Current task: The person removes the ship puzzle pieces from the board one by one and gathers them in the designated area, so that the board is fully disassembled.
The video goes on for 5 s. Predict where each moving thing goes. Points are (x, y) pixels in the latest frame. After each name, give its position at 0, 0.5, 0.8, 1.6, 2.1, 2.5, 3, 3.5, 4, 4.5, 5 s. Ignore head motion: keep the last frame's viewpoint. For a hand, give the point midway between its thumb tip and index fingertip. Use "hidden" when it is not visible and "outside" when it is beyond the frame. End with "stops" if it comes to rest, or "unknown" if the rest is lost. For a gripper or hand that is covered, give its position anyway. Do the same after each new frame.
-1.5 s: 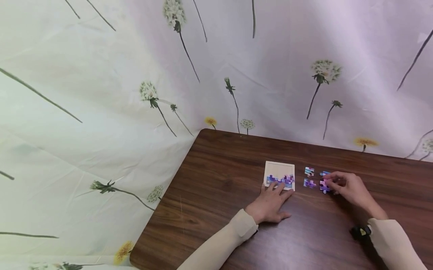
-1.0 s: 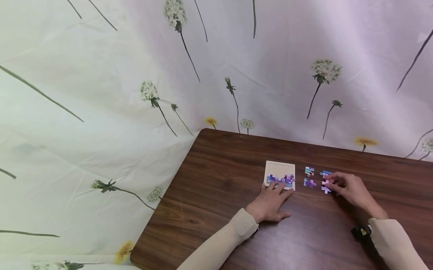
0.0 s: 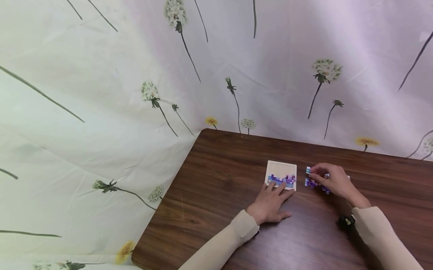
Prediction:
purple and pink edge puzzle piece: (291, 177) (291, 177) (291, 177) (291, 177) (291, 176) (297, 175) (313, 175) (325, 179) (337, 182) (343, 190) (345, 191)
right hand: (302, 173) (282, 176) (280, 178) (279, 177) (280, 176) (286, 176) (300, 175) (313, 177) (324, 183) (334, 188) (335, 189)

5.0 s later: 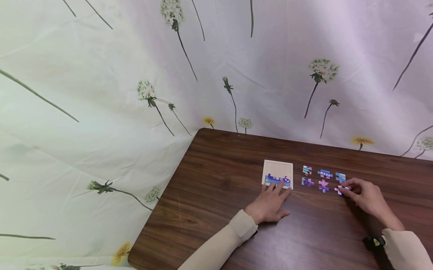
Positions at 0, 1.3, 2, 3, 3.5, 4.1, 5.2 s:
blue corner puzzle piece with yellow spot: (269, 178) (269, 178) (269, 178) (269, 179) (269, 178) (269, 178) (289, 177)
right hand: (331, 188) (290, 165) (266, 168) (262, 174) (262, 173) (262, 173) (283, 173)

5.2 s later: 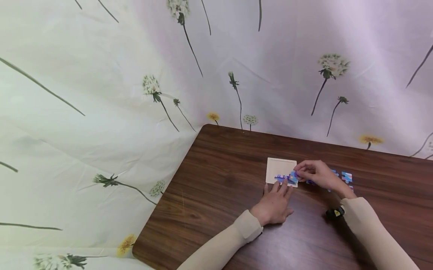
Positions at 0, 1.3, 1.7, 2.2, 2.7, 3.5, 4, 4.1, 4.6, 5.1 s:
blue corner puzzle piece with yellow spot: (294, 175) (310, 193) stops
right hand: (287, 172) (299, 188) (298, 187) (295, 178) (285, 170) (274, 170) (272, 171) stops

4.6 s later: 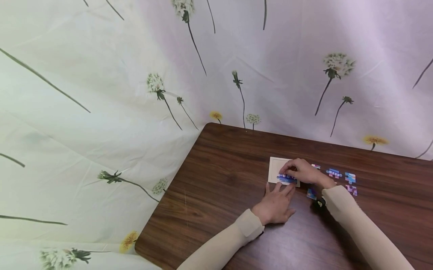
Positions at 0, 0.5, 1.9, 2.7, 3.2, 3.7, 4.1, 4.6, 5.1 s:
blue and purple edge puzzle piece: (284, 178) (284, 178) (284, 178) (299, 175) (313, 182) (323, 191) (328, 195) stops
right hand: (274, 173) (275, 173) (274, 172) (288, 169) (303, 178) (312, 187) (317, 192) stops

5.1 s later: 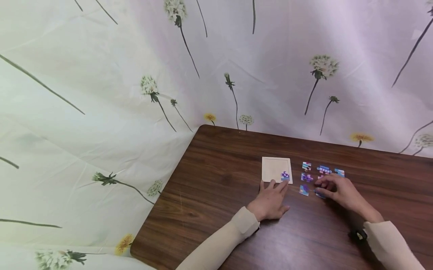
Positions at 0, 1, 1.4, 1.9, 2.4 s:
left hand: (280, 196) (269, 187) stops
right hand: (308, 188) (284, 171) (272, 174) stops

